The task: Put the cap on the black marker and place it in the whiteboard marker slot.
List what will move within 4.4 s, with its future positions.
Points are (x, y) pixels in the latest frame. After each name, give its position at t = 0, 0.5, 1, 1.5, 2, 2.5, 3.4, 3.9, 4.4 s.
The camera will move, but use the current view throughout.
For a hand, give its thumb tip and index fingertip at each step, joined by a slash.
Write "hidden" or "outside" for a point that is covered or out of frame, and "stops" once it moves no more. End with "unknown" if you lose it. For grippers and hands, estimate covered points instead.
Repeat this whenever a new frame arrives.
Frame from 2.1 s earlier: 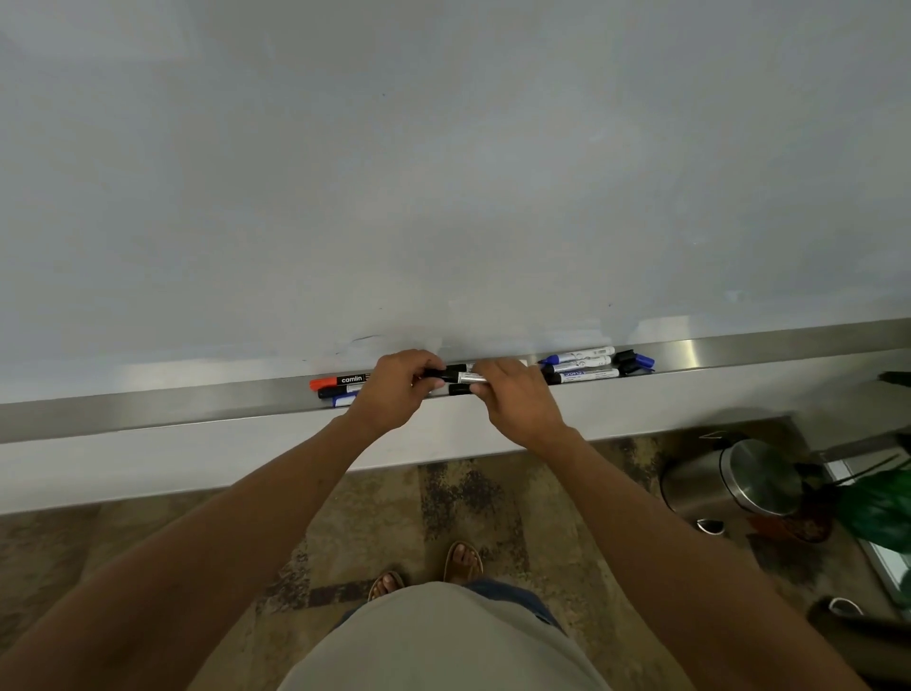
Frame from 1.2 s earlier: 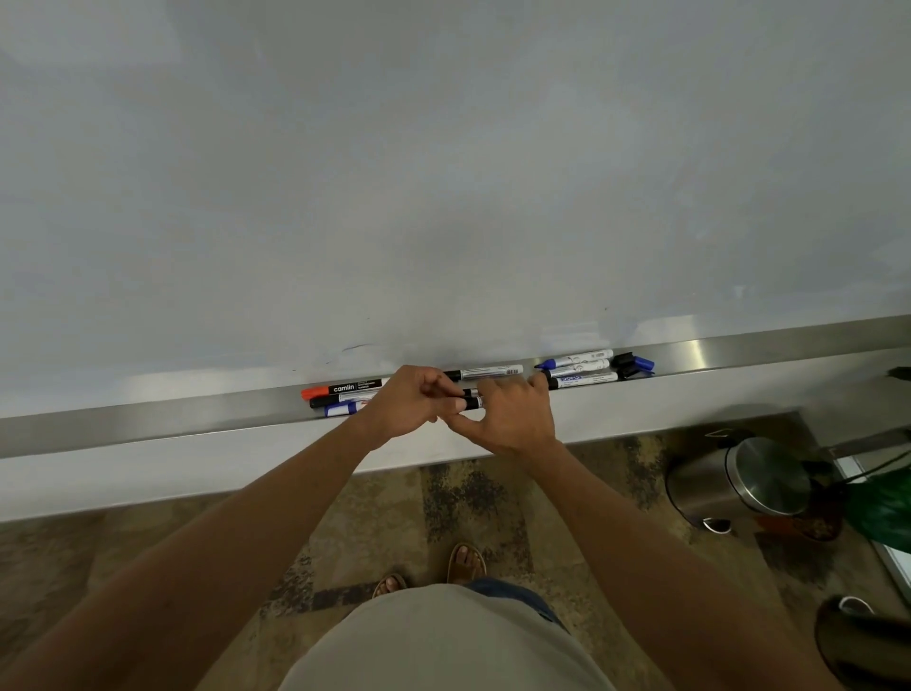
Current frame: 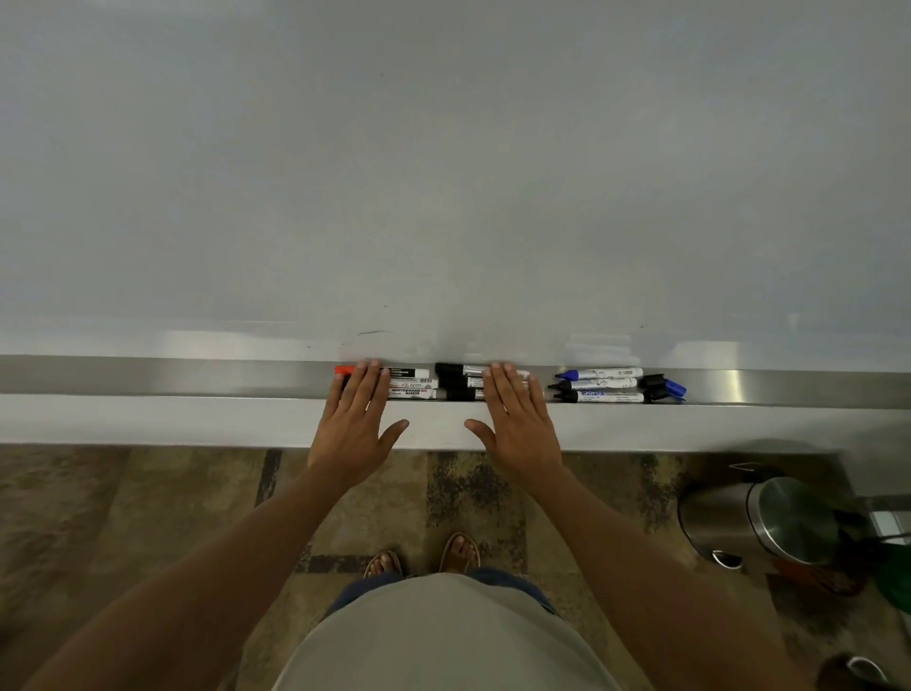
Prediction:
left hand: (402, 419)/(379, 371) (406, 430)/(389, 377) (411, 419)/(398, 372) (392, 397)/(374, 372) (364, 386)/(348, 372) (366, 388)/(355, 371) (564, 410)/(560, 393) (581, 411)/(577, 396) (588, 404)/(580, 390)
right hand: (470, 418)/(492, 370) (469, 422)/(488, 371) (475, 412)/(493, 371) (467, 413)/(487, 373) (479, 409)/(498, 372) (486, 419)/(499, 374) (662, 409)/(668, 388) (663, 404)/(664, 392) (653, 394)/(658, 387)

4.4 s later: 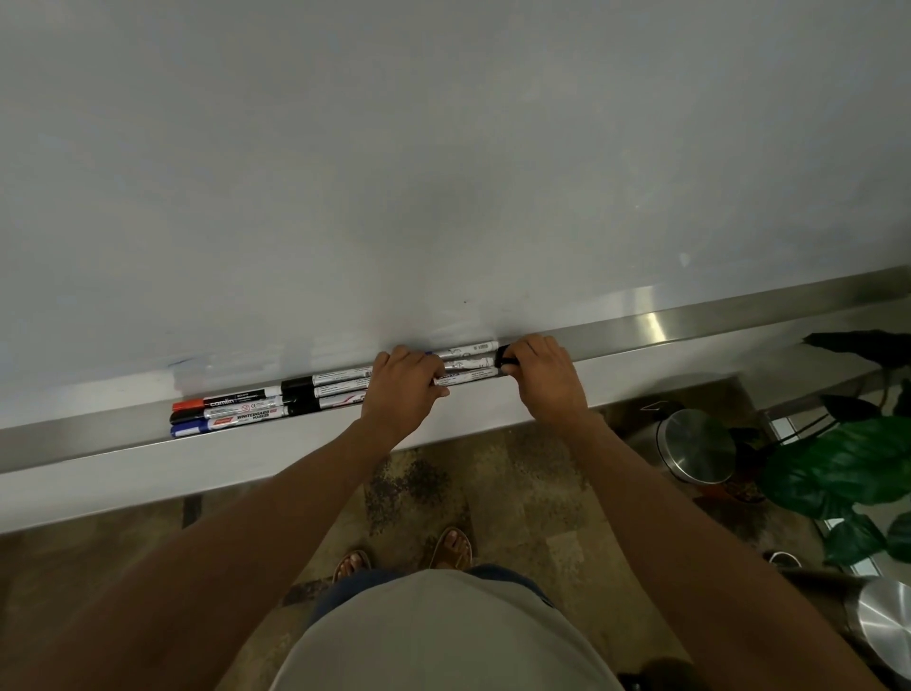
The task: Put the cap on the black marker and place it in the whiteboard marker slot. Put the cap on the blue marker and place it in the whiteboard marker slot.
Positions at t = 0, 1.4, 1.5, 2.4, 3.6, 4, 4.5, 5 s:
black marker with blue lettering: (463, 363) (495, 365) (497, 365) (505, 409) (453, 369) (454, 368) (448, 373) (439, 379)
black marker cap: (508, 360) (438, 350) (441, 352) hidden (416, 376) hidden hidden hidden
black marker cap: (504, 350) (504, 350) (504, 350) (504, 350) (506, 351) (501, 355) (446, 367) (413, 376)
left hand: (445, 388)/(435, 375) (432, 352)/(433, 346) (436, 354)/(438, 348) (476, 399)/(467, 402) (423, 373)/(422, 366) (432, 380)/(427, 378) (439, 373)/(444, 356) (415, 381)/(413, 371)
right hand: (506, 365)/(512, 356) (487, 364)/(489, 356) (490, 363)/(493, 355) (445, 401)/(487, 404) (515, 358)/(510, 347) (512, 357)/(506, 346) (451, 369)/(448, 363) (452, 381)/(463, 368)

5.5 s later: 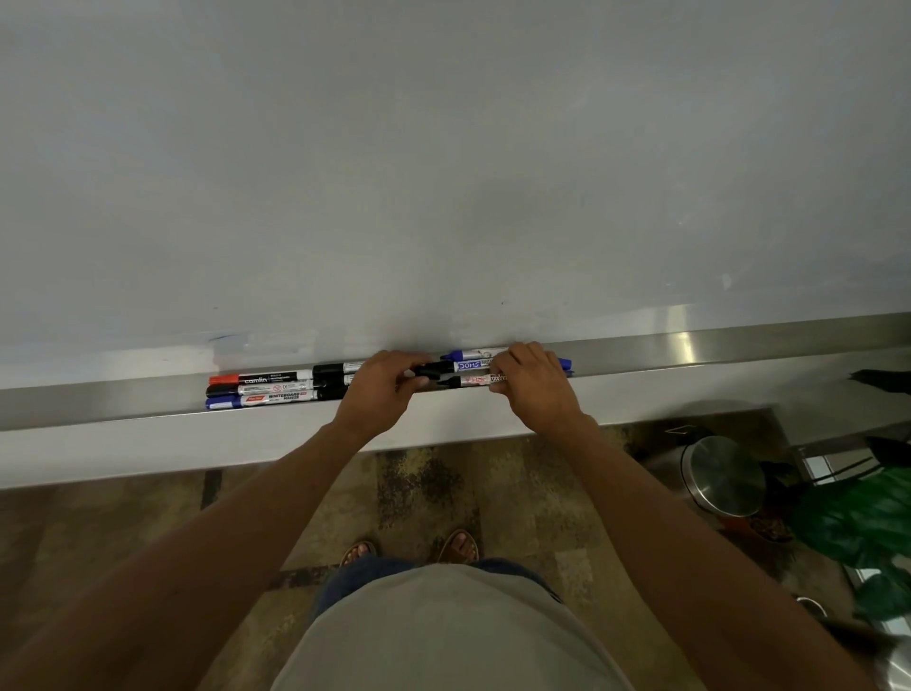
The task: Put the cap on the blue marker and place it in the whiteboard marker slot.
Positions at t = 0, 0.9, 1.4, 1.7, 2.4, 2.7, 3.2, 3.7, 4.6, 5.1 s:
black marker with red lettering: (481, 380) (486, 374) (503, 383) (507, 400) (507, 393) (488, 371) (486, 355) stops
blue whiteboard marker: (478, 353) (478, 353) (478, 353) (478, 353) (478, 353) (478, 353) (478, 353) (495, 366) (485, 379) (480, 386)
black marker cap: (414, 375) (443, 372) (472, 380) (477, 396) (476, 388) (455, 367) (455, 354) stops
blue marker cap: (565, 365) (565, 365) (565, 365) (565, 365) (565, 365) (565, 365) (565, 365) (551, 365) (455, 375) (435, 376)
left hand: (421, 379)/(431, 360) (437, 377)/(442, 361) (465, 379)/(464, 385) (471, 395)/(467, 403) (468, 381)/(470, 388) (441, 360)/(441, 360) (440, 376)/(445, 365) (446, 374)/(446, 365) (454, 379)/(459, 366) (429, 381)/(431, 365)
right hand: (495, 385)/(499, 369) (500, 380)/(502, 370) (458, 393)/(502, 376) (448, 400)/(494, 403) (451, 390)/(485, 386) (500, 385)/(481, 363) (503, 375)/(490, 356) (556, 369)/(553, 360) (451, 374)/(463, 368) (499, 374)/(494, 359)

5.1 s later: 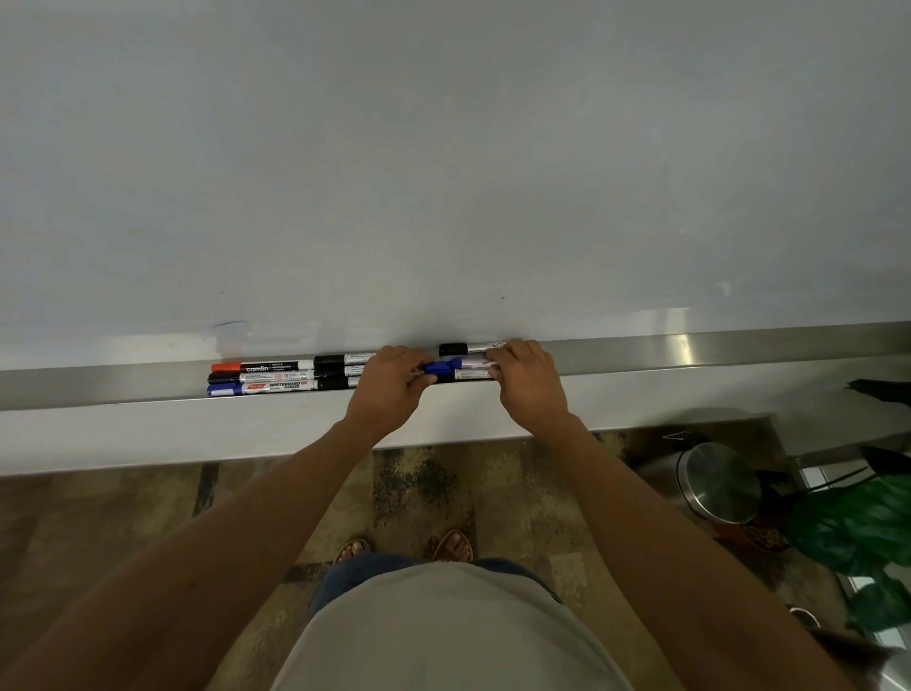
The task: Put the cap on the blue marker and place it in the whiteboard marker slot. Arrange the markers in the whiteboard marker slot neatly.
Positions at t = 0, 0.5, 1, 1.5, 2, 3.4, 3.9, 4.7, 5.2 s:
black marker with red lettering: (483, 348) (483, 348) (483, 348) (483, 348) (483, 348) (483, 348) (474, 349) (455, 348) (429, 351)
blue whiteboard marker: (478, 363) (477, 363) (477, 363) (475, 359) (475, 364) (486, 380) (481, 359) (465, 361) (453, 362)
black marker cap: (453, 349) (453, 349) (453, 349) (453, 349) (453, 349) (453, 349) (450, 351) (439, 351) (428, 352)
blue marker cap: (434, 368) (428, 371) (427, 366) (430, 364) (439, 365) (452, 382) (450, 360) (435, 363) (422, 364)
left hand: (428, 375)/(430, 359) (423, 376)/(421, 363) (423, 373)/(422, 358) (425, 370)/(427, 353) (431, 362)/(433, 363) (447, 373)/(442, 396) (368, 387)/(352, 358) (332, 404)/(281, 365) (327, 409)/(282, 364)
right hand: (498, 369)/(493, 355) (498, 371)/(490, 356) (505, 374)/(488, 355) (505, 371)/(486, 351) (501, 377)/(481, 354) (436, 381)/(465, 391) (496, 380)/(472, 354) (446, 394)/(475, 350) (437, 402)/(461, 353)

